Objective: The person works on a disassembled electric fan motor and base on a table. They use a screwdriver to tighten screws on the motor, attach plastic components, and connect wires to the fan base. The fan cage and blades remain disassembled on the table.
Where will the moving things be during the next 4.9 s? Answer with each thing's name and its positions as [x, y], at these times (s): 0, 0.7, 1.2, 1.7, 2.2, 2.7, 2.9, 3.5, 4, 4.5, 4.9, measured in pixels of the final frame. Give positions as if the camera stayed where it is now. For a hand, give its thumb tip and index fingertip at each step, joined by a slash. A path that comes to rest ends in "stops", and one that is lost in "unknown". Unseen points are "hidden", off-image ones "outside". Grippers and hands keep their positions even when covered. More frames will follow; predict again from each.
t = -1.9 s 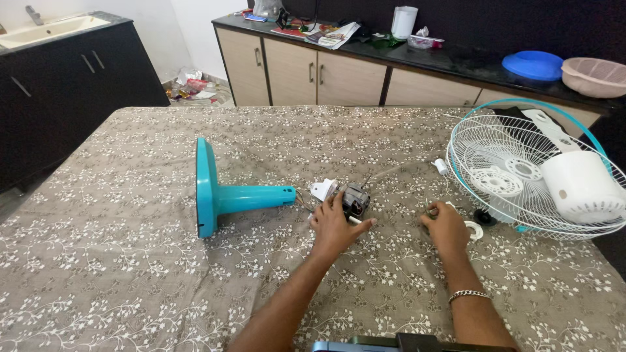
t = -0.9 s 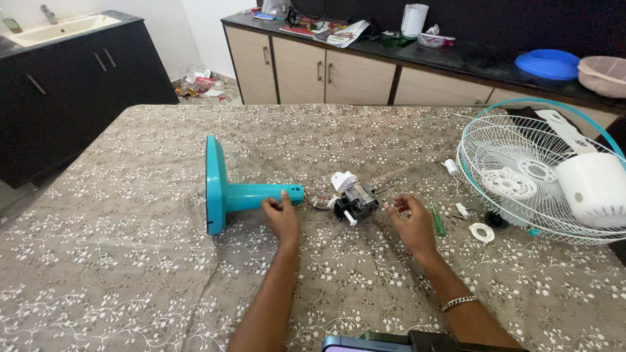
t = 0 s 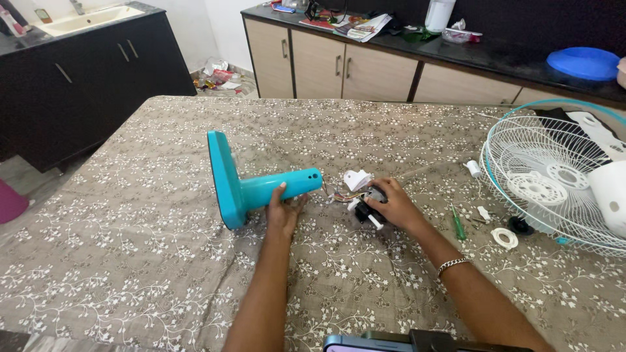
teal fan base with neck: [248, 190] [261, 189] [264, 188] [260, 187] [254, 195] [252, 196] [252, 195] [280, 191] [284, 193] [285, 192] [278, 193]
fan motor with white bracket: [371, 203] [377, 211] [372, 212] [378, 210] [392, 209] [398, 203] stops
left hand: [284, 186]/[282, 181] [290, 189]/[289, 187] [292, 199]/[280, 203] [332, 218]/[331, 180] [330, 229]/[330, 211] [276, 207]/[250, 218] [282, 198]/[261, 202] [305, 204]/[300, 199] [310, 206]/[298, 199] [311, 204]/[298, 199] [306, 202]/[297, 197]
right hand: [366, 201]/[372, 183] [371, 211]/[370, 194] [358, 236]/[362, 193] [376, 238]/[369, 196] [383, 241]/[384, 196] [339, 235]/[335, 212] [335, 226]/[330, 215] [361, 233]/[349, 207] [359, 222]/[355, 216] [365, 230]/[350, 207] [364, 224]/[350, 211]

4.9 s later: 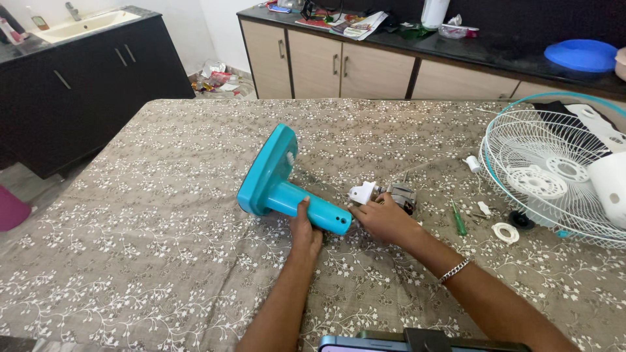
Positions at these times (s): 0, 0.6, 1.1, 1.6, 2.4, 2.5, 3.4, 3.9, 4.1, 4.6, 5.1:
fan motor with white bracket: [401, 198] [392, 206] [396, 202] [398, 205] [400, 208] [401, 208] [401, 210] stops
left hand: [306, 200]/[297, 194] [311, 200]/[299, 194] [316, 198]/[295, 196] [341, 189]/[331, 184] [378, 191]/[367, 179] [379, 189]/[363, 182] [380, 186]/[360, 185] [381, 191]/[361, 186] [378, 203]/[361, 189] stops
right hand: [365, 220]/[351, 207] [371, 191]/[369, 180] [384, 191]/[403, 173] [395, 198]/[407, 190] [402, 202]/[412, 192] [401, 203]/[410, 192] [404, 205]/[411, 193] [404, 209]/[410, 194] [402, 210]/[412, 192] [399, 213]/[423, 183] [396, 215]/[401, 197]

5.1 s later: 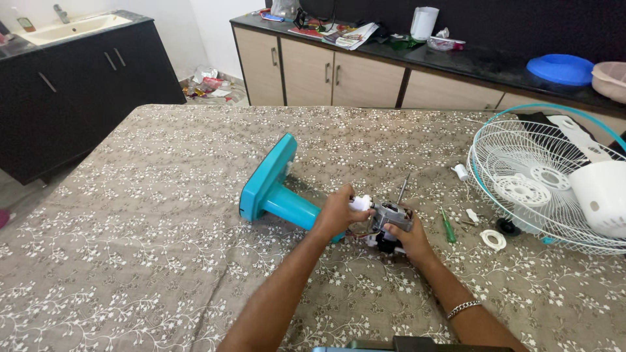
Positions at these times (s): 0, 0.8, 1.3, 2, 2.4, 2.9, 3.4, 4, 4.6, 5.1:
teal fan base with neck: [277, 197] [276, 198] [270, 197] [263, 197] [239, 202] [243, 204] [240, 208] [227, 212] [235, 212] [243, 210]
fan motor with white bracket: [390, 224] [401, 217] [401, 215] [384, 221] [375, 231] [376, 229] [375, 230] [367, 238] [370, 234] [373, 233]
left hand: [373, 215]/[352, 199] [306, 217]/[281, 220] [314, 212]/[321, 213] [308, 201]/[322, 190] [291, 197]/[293, 190] [299, 203]/[302, 194] [299, 208]/[303, 194] [289, 204]/[289, 189] [296, 208]/[293, 191] [303, 207]/[299, 192]
right hand: [387, 226]/[393, 208] [398, 221]/[415, 198] [411, 213]/[395, 206] [393, 219]/[381, 215] [382, 221]/[367, 225] [391, 216]/[369, 220] [388, 216]/[367, 220] [380, 223]/[362, 229] [384, 219]/[365, 225] [384, 218]/[366, 223]

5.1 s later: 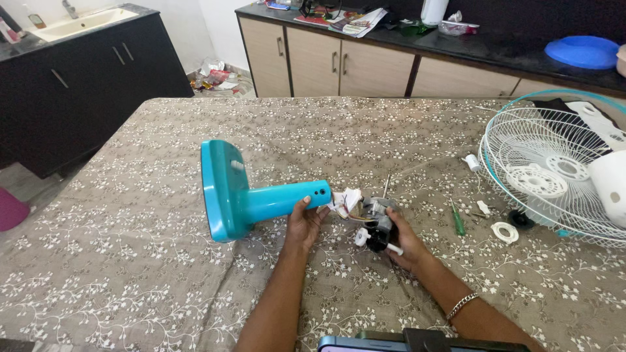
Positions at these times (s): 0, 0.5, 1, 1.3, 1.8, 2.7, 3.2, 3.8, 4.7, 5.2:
teal fan base with neck: [249, 200] [257, 199] [259, 201] [259, 202] [260, 199] [257, 201] [258, 202] [261, 199] [283, 201] [283, 197]
fan motor with white bracket: [379, 222] [369, 226] [370, 234] [370, 242] [370, 242] [370, 242] [370, 242] [370, 242] [404, 226] [398, 221]
left hand: [308, 197]/[305, 182] [313, 197]/[317, 194] [316, 202]/[313, 195] [315, 203]/[311, 193] [317, 204]/[317, 195] [314, 207]/[327, 203] [314, 206]/[326, 200] [319, 210]/[323, 204] [341, 218]/[343, 212] [339, 213]/[343, 207]
right hand: [390, 207]/[372, 212] [381, 211]/[379, 214] [363, 225]/[381, 208] [332, 235]/[341, 209] [343, 232]/[344, 215] [343, 213]/[347, 193] [343, 201]/[346, 195] [370, 193]/[388, 181] [390, 188]/[388, 198] [393, 185]/[389, 195]

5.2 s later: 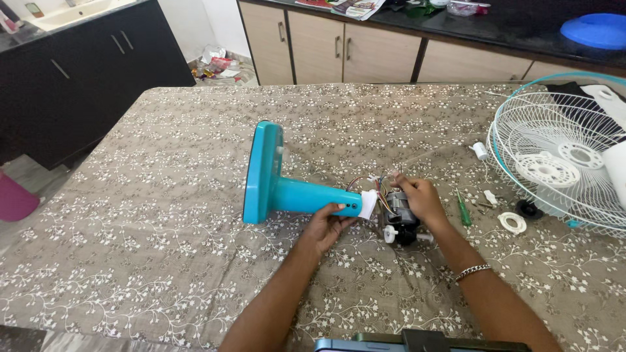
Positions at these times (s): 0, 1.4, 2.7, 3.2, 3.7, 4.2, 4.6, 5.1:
small white wing knob: [490, 198] [490, 198] [490, 198] [485, 198] [434, 172] [350, 194] [353, 198] [347, 206]
right hand: [396, 177]/[392, 188] [400, 182]/[396, 193] [502, 206]/[500, 198] [481, 200]/[492, 199] [440, 177]/[437, 172] [355, 201]/[353, 188] [357, 206]/[357, 191] [353, 215]/[348, 205]

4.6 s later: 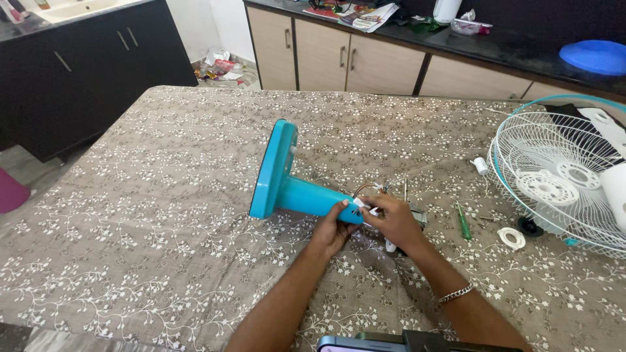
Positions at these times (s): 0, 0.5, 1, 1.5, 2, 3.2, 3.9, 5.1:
right hand: [362, 212]/[363, 198] [358, 222]/[353, 211] [352, 223]/[370, 216] [353, 233]/[370, 222] [354, 235]/[359, 198] [355, 228]/[369, 218] [357, 222]/[352, 212] [370, 219]/[348, 204]

